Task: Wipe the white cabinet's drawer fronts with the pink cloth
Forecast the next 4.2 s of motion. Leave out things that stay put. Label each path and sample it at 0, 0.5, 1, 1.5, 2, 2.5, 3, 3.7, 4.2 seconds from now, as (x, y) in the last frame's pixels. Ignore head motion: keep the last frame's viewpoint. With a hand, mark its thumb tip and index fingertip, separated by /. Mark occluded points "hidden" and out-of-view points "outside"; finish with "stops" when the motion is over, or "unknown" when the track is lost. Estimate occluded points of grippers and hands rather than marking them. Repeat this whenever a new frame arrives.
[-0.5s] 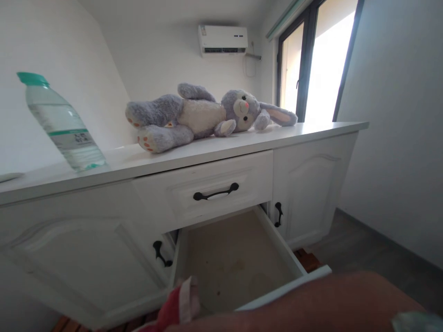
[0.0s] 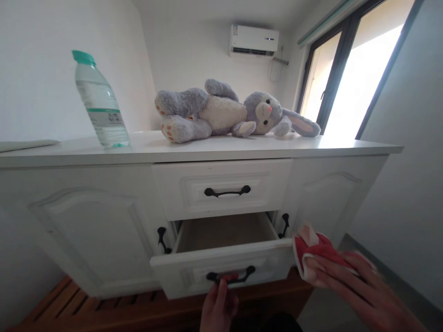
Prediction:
pink cloth: (315, 255) (193, 233) (231, 222) (262, 242) (185, 253) (203, 234) (252, 236) (204, 233) (218, 235)
white drawer with black handle: (229, 256) (225, 232) stops
right hand: (339, 289)/(313, 273) (187, 260)/(182, 256) (233, 234)/(230, 231) (263, 251)/(257, 248) (182, 267)/(183, 262) (205, 245)/(202, 235) (256, 246)/(249, 237) (216, 240)/(211, 233) (226, 242)/(221, 232)

